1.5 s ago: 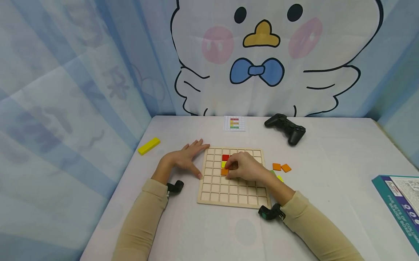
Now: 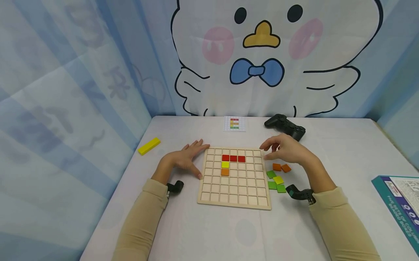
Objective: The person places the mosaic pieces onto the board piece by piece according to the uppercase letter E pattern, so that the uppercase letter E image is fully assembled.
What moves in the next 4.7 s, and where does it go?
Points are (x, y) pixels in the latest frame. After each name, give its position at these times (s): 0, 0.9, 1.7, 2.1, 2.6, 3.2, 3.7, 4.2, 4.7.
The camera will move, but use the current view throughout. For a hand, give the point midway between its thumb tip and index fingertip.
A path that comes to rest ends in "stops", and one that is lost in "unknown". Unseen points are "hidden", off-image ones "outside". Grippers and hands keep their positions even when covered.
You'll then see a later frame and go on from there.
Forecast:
orange square tile: (277, 167) (276, 167) (273, 162) (272, 156) (263, 150) (251, 149) (244, 154) (239, 162) (236, 169)
right hand: (262, 153) (275, 166) (272, 162) (271, 155) (263, 148) (253, 148) (246, 155) (239, 163) (237, 169)

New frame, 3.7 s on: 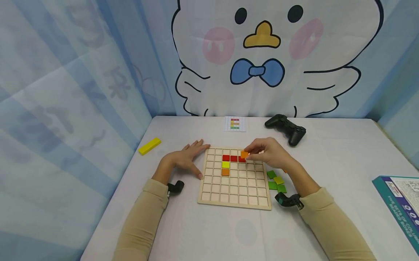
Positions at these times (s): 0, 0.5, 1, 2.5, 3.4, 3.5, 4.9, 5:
orange square tile: (244, 154) (239, 162) (236, 169) (234, 173) stops
right hand: (246, 155) (240, 163) (237, 169) (235, 171) (260, 151) (263, 151) (282, 168) (281, 167)

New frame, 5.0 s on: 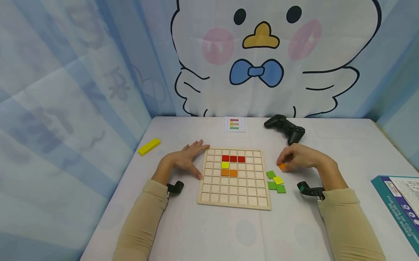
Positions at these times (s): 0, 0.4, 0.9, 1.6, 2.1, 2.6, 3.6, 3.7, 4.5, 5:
orange square tile: (283, 167) (279, 163) (276, 158) (266, 150) (258, 153) (249, 160) (243, 172) stops
right hand: (281, 167) (277, 164) (272, 159) (266, 150) (260, 154) (251, 161) (244, 173) (244, 174) (243, 174) (248, 166)

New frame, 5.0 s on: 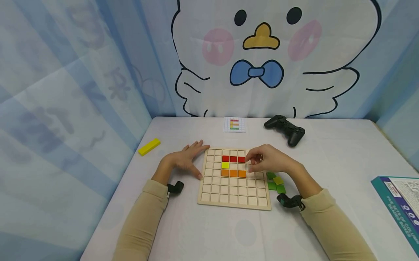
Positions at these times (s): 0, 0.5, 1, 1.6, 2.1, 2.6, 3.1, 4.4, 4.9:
yellow square tile: (278, 181) (278, 181) (278, 181) (278, 180) (278, 180) (280, 180) (278, 169) (253, 153) (244, 157)
right hand: (248, 166) (259, 163) (275, 174) (277, 180) (278, 181) (280, 181) (278, 169) (256, 154) (247, 158)

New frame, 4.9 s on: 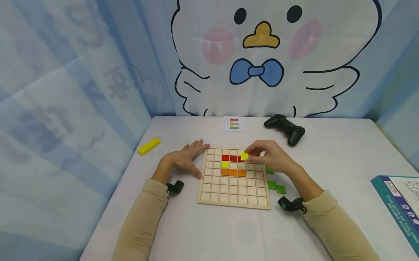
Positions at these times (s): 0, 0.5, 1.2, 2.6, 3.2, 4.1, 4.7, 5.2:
yellow square tile: (244, 156) (235, 166) (226, 177) stops
right hand: (247, 158) (237, 166) (227, 178) (239, 164) (253, 155) (262, 158) (267, 165) (268, 168)

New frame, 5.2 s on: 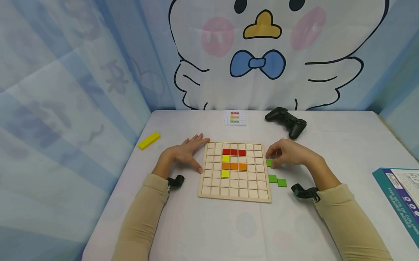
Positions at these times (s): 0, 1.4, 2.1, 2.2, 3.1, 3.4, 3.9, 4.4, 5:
green square tile: (270, 163) (267, 154) (254, 148) (250, 150) (235, 159) (233, 159) (228, 166) (225, 176) (224, 181)
right hand: (269, 162) (267, 151) (255, 149) (253, 150) (238, 160) (235, 161) (230, 167) (227, 176) (226, 182)

